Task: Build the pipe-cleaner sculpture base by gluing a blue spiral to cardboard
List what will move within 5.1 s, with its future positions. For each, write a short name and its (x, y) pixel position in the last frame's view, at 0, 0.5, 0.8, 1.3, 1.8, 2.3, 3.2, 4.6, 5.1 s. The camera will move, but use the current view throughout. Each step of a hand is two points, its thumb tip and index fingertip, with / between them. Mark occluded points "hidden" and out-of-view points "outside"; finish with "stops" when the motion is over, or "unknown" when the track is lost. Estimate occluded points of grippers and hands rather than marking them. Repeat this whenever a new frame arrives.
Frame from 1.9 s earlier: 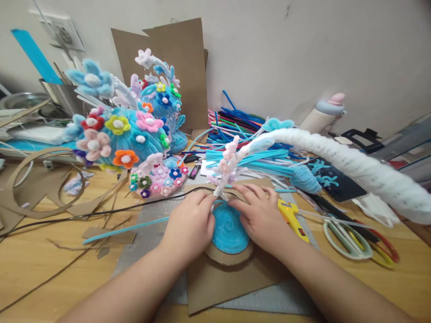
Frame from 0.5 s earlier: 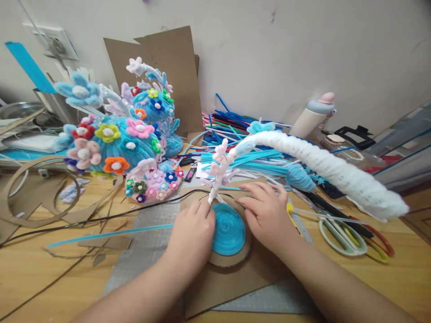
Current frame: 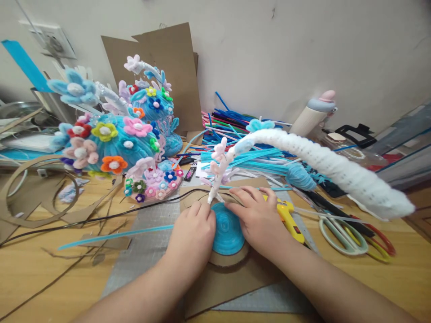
light blue pipe cleaner (spiral tail): (118, 236) (105, 254) (98, 270) (94, 274) (202, 225) (117, 303) (119, 321) (181, 288) (184, 289)
left hand: (208, 221)/(211, 222) (199, 222)/(207, 215) (190, 234)/(202, 237) (186, 233)/(196, 237) (193, 230)/(195, 236) (195, 235)/(202, 236) (195, 241)/(202, 245) (193, 252)/(203, 241) (190, 248)/(206, 232)
right hand: (239, 210)/(223, 206) (229, 213)/(214, 208) (229, 213)/(215, 208) (224, 228)/(207, 220) (223, 230)/(205, 221) (222, 229)/(205, 221) (221, 234)/(204, 227) (225, 222)/(207, 220) (222, 234)/(203, 229)

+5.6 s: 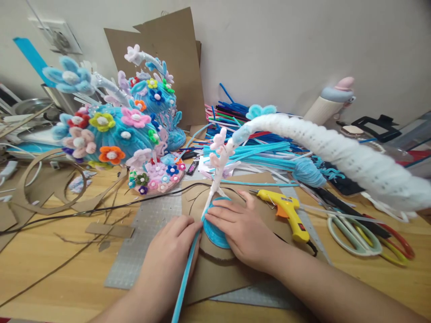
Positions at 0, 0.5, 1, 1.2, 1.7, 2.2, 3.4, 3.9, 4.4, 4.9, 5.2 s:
light blue pipe cleaner (spiral tail): (185, 276) (191, 280) (197, 281) (193, 277) (194, 276) (197, 279) stops
left hand: (196, 235)/(205, 226) (191, 239)/(203, 233) (197, 238)/(204, 236) (199, 240)/(205, 229) (199, 239)/(205, 227) (192, 242)/(203, 231) (197, 245)/(204, 237) stops
right hand: (222, 226)/(203, 222) (222, 228)/(204, 222) (223, 228)/(204, 223) (223, 227)/(203, 222) (224, 227)/(204, 221) (223, 227)/(203, 222) (243, 205)/(232, 206) (240, 207)/(232, 210) (243, 208)/(232, 209) (222, 224)/(208, 205) (223, 222)/(208, 208)

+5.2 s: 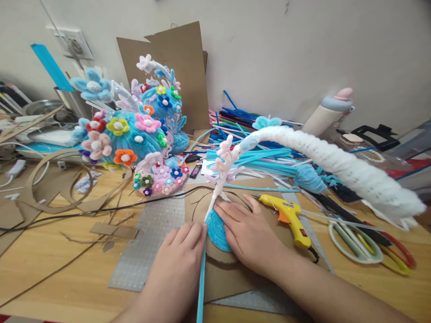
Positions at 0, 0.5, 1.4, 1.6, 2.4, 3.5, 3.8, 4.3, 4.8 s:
light blue pipe cleaner (spiral tail): (201, 280) (201, 280) (202, 281) (204, 281) (202, 281) (202, 283) (202, 282) (201, 284) (201, 293)
left hand: (200, 251)/(208, 237) (201, 250)/(208, 240) (198, 247)/(208, 237) (199, 248)/(208, 237) (202, 246)/(207, 247) (201, 246)/(207, 241) (204, 247)/(208, 245) (200, 223)/(209, 225) (223, 215)/(230, 216)
right hand: (226, 226)/(211, 211) (227, 227)/(211, 212) (229, 226)/(212, 215) (229, 227)/(212, 214) (228, 227)/(211, 214) (222, 241)/(204, 228) (230, 231)/(211, 219) (246, 208)/(230, 203) (251, 210)/(235, 207)

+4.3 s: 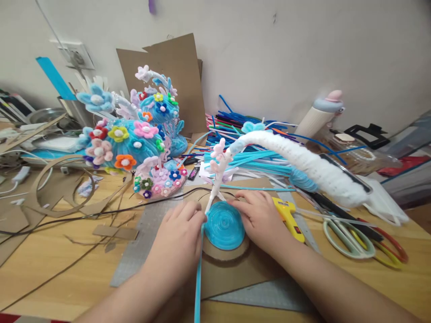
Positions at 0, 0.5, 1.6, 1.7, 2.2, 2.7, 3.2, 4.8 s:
light blue pipe cleaner (spiral tail): (199, 280) (199, 288) (199, 288) (199, 288) (199, 288) (199, 288) (199, 288) (196, 264)
light blue pipe cleaner (extension): (259, 188) (259, 188) (259, 188) (259, 188) (259, 188) (259, 188) (282, 189) (307, 232)
left hand: (198, 223)/(207, 225) (220, 215)/(227, 215) (225, 221)/(229, 219) (225, 221)/(228, 218) (212, 220)/(228, 207) (191, 210)/(200, 207) (195, 208)/(202, 206) unknown
right hand: (242, 208)/(227, 204) (247, 210)/(231, 207) (240, 213)/(228, 215) (241, 214)/(227, 215) (292, 222)/(300, 230) (287, 207)/(294, 220) (239, 192)/(234, 190) (334, 256)/(315, 245)

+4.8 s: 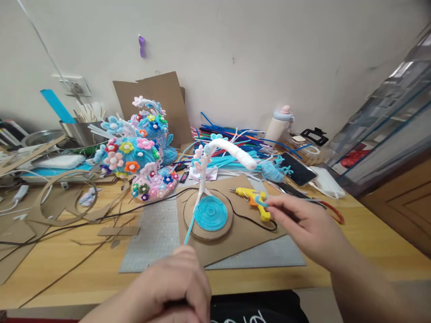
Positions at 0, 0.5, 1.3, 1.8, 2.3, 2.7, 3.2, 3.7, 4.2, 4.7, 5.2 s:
light blue pipe cleaner (spiral tail): (189, 233) (208, 247) (205, 250) (206, 251) (206, 251) (188, 229) (188, 231) (191, 225) (185, 231) (185, 229) (185, 233)
light blue pipe cleaner (extension): (261, 202) (239, 233) (270, 278) (254, 256) (234, 242) (264, 286) (285, 309) (299, 313) (228, 256) (229, 261) (270, 296)
left hand: (209, 321)/outside (232, 241)/(228, 246) (224, 244)/(227, 250) (225, 242)/(224, 251) (223, 246)/(228, 254) (222, 257)/(233, 264) (222, 258)/(240, 254) (223, 259)/(232, 262) (225, 258)/(233, 259) (228, 258)/(217, 275) (222, 272)/(225, 282)
right hand: (271, 209)/(263, 207) (241, 233)/(236, 235) (235, 244)/(236, 249) (233, 243)/(233, 252) (231, 241)/(232, 255) (228, 242)/(236, 258) (228, 258)/(237, 260) (226, 267)/(237, 264) (226, 262)/(235, 276) (228, 261)/(236, 275) (232, 269)/(239, 272)

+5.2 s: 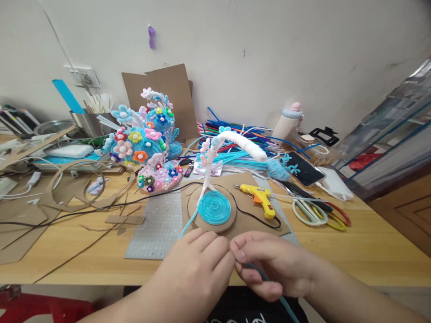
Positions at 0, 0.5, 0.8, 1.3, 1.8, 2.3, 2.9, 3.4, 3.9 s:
light blue pipe cleaner (spiral tail): (188, 224) (186, 225) (188, 225) (187, 226) (185, 228) stops
light blue pipe cleaner (extension): (273, 287) (233, 256) (258, 284) (233, 262) (259, 275) (254, 276) (264, 291) (240, 275) (264, 284)
left hand: (225, 262)/(228, 272) (222, 257)/(223, 275) (226, 259)/(225, 274) (220, 259)/(222, 272) (231, 262)/(232, 277) (229, 261)/(231, 272) (227, 267)/(229, 288) (228, 269)/(229, 288) (234, 263)/(230, 283)
right hand: (236, 259)/(242, 263) (236, 270)/(247, 275) (233, 256)/(237, 284) (234, 262)/(242, 278) (242, 261)/(248, 273) (245, 266)/(245, 279) (246, 267)/(247, 290) (241, 283)/(256, 286) (236, 263)/(246, 282)

